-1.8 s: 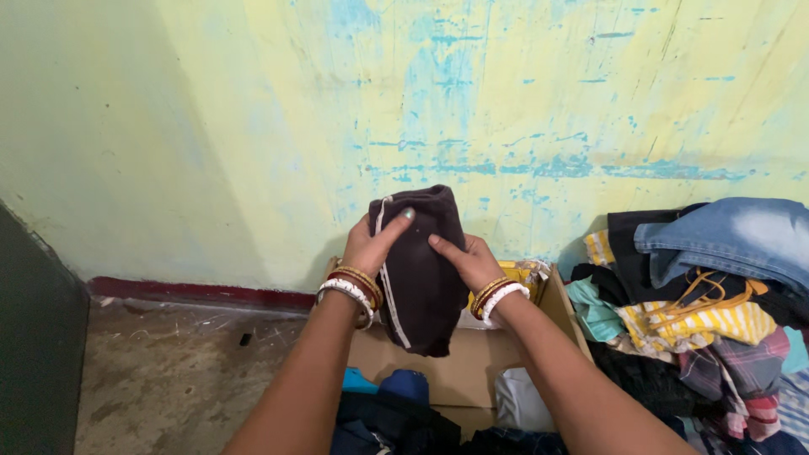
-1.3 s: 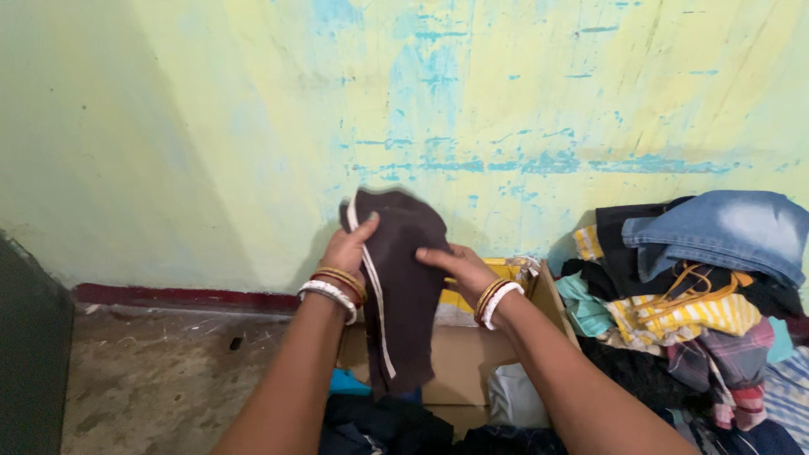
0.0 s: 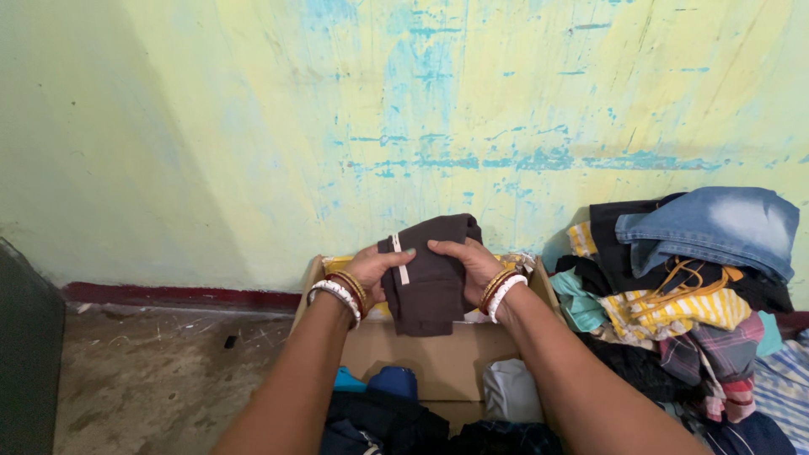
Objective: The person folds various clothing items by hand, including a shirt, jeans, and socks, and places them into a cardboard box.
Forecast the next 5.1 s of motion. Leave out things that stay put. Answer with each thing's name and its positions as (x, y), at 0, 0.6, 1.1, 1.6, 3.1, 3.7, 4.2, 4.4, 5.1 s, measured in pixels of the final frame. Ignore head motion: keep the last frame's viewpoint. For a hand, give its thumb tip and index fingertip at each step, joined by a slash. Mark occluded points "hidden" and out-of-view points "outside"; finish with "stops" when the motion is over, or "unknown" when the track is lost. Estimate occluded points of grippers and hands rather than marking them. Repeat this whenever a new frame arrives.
dark brown pants with white side stripes: (427, 272) (424, 306) (414, 284) (419, 309) (409, 290) (408, 293) (409, 294) (404, 287) (419, 280)
left hand: (413, 250)/(417, 245) (399, 253)/(356, 220) (418, 258)/(416, 249) (398, 239)/(389, 236) (397, 235)/(399, 234) (389, 233)/(396, 236) (396, 242)/(400, 243) (383, 234)/(386, 241) (397, 248)/(401, 247)
right hand: (433, 242)/(424, 243) (424, 256)/(416, 256) (430, 251)/(421, 258) (434, 247)/(436, 236) (417, 253)/(413, 252) (416, 259)/(410, 257) (420, 251)/(414, 259) (414, 268)/(408, 266) (440, 227)/(423, 238)

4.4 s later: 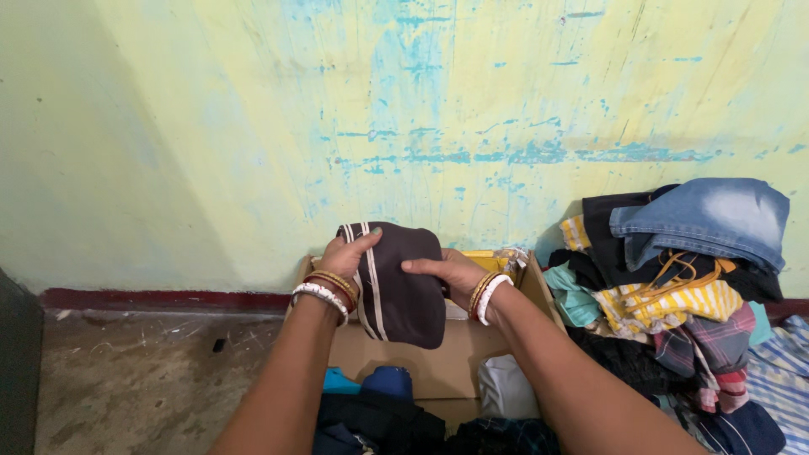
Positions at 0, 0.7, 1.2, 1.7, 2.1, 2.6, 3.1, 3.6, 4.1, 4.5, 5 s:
dark brown pants with white side stripes: (398, 284) (413, 277) (396, 280) (432, 307) (421, 291) (435, 314) (432, 299) (434, 295) (426, 279) (434, 294) (422, 294)
left hand: (375, 230)/(378, 236) (390, 244)/(394, 243) (386, 245)/(389, 253) (410, 270)/(414, 255) (415, 258)/(409, 256) (429, 240)/(425, 236) (438, 264)/(438, 224) (416, 232)/(403, 206) (411, 228)/(415, 228) (421, 252)/(425, 254) (397, 228)/(408, 232)
right hand: (408, 265)/(401, 262) (435, 222)/(417, 233) (425, 246)/(427, 227) (433, 248)/(448, 227) (443, 243)/(456, 225) (446, 250)/(458, 230) (454, 258)/(448, 234) (444, 236)/(441, 231) (436, 253)/(430, 250) (447, 241)/(440, 241) (441, 251)/(432, 249)

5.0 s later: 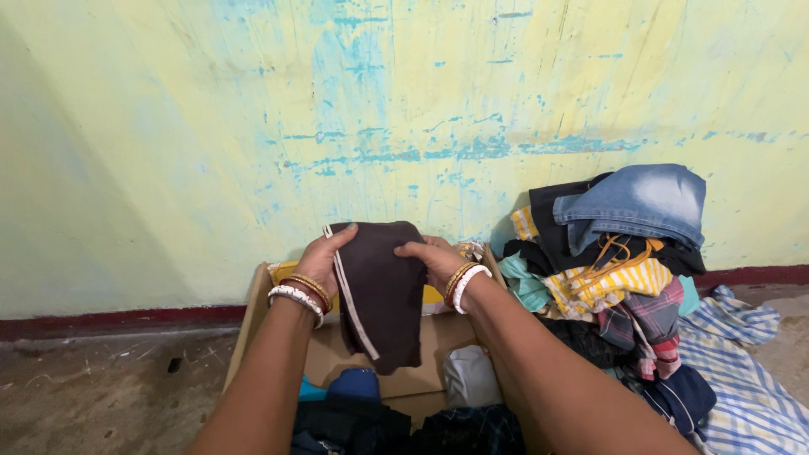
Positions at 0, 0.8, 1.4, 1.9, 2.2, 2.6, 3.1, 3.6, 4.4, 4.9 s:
dark brown pants with white side stripes: (380, 291) (388, 281) (385, 280) (389, 279) (393, 275) (374, 279) (391, 285) (366, 303) (384, 323) (384, 309)
left hand: (352, 227)/(364, 231) (364, 231)/(372, 235) (369, 236)/(371, 239) (370, 243)/(373, 238) (378, 255)/(384, 254) (365, 240)/(370, 240) (375, 262)/(387, 254) (369, 253)/(371, 250) (366, 248)/(365, 240) (381, 232)/(379, 236)
right hand: (397, 247)/(389, 247) (395, 242)/(386, 248) (395, 241)/(386, 247) (400, 240)/(393, 230) (403, 239)/(399, 231) (388, 259)/(382, 254) (400, 251)/(395, 247) (384, 246)/(387, 243) (407, 238)/(406, 243) (395, 239)/(397, 232)

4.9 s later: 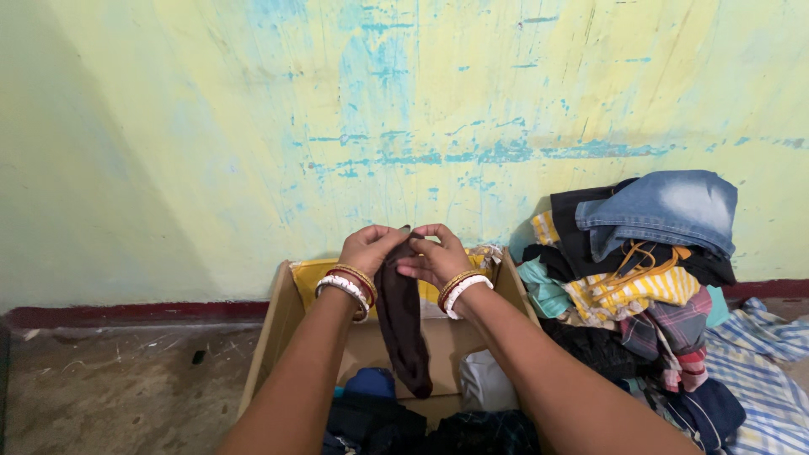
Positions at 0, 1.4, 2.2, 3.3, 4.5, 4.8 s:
dark brown pants with white side stripes: (402, 310) (402, 302) (407, 294) (407, 279) (421, 247) (463, 226)
left hand: (401, 233)/(399, 237) (391, 237)/(397, 235) (384, 233)/(401, 242) (368, 260)/(375, 216) (393, 225)/(403, 223) (440, 222)/(430, 197)
right hand: (414, 241)/(416, 234) (420, 235)/(413, 238) (421, 238)/(414, 228) (425, 260)/(424, 221) (433, 240)/(428, 223) (480, 224)/(480, 204)

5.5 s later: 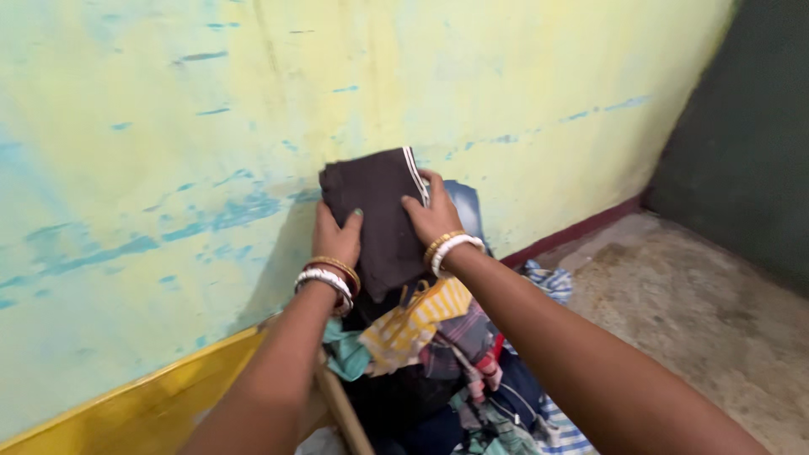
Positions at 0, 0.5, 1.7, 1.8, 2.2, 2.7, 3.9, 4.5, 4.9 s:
dark brown pants with white side stripes: (377, 217) (404, 224) (385, 234) (379, 239) (378, 268) stops
left hand: (357, 213)/(337, 197) (393, 228)/(389, 203) (386, 258)/(364, 231) (382, 262)/(363, 233) (326, 297)/(313, 261) (255, 394)/(235, 357) outside outside/(231, 449) (112, 404)/(105, 402)
right hand: (406, 198)/(422, 169) (396, 229)/(396, 199) (389, 234)/(384, 211) (388, 235)/(384, 211) (333, 273)/(323, 254) (258, 374)/(244, 352) outside outside/(254, 442) (138, 413)/(146, 395)

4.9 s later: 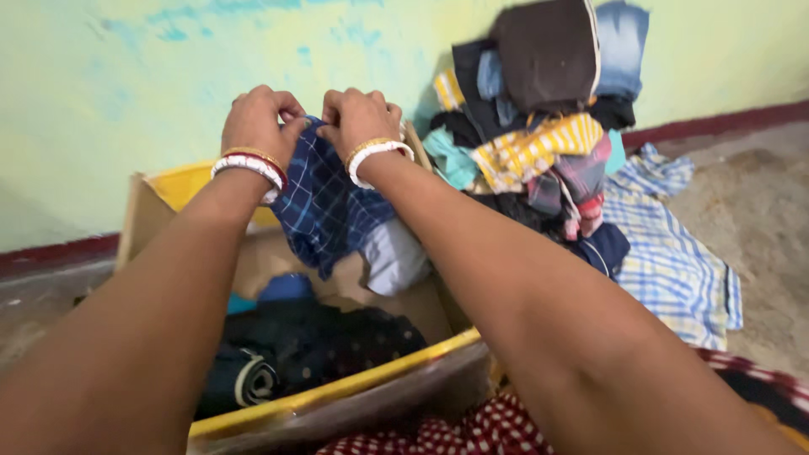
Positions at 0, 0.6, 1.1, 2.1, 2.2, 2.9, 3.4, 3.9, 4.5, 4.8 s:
blue plaid shirt with grey hood: (322, 202) (269, 181) (274, 188) (246, 129) (246, 134) (284, 183) (264, 180) (280, 173) (253, 200) (261, 191)
left hand: (302, 125)/(298, 121) (254, 94)/(252, 83) (264, 108)/(261, 82) (199, 66)/(240, 75) (197, 59)/(242, 70) (288, 152)/(275, 145) (209, 82)/(234, 86) (285, 165)/(273, 143) (192, 73)/(227, 86) (205, 77)/(236, 105)
right hand: (323, 133)/(330, 121) (260, 76)/(271, 57) (279, 111)/(284, 104) (277, 159)/(302, 128) (278, 162)/(315, 144) (288, 82)/(325, 102) (273, 140)/(286, 122) (300, 56)/(313, 83) (278, 144)/(297, 149) (291, 92)/(289, 116)

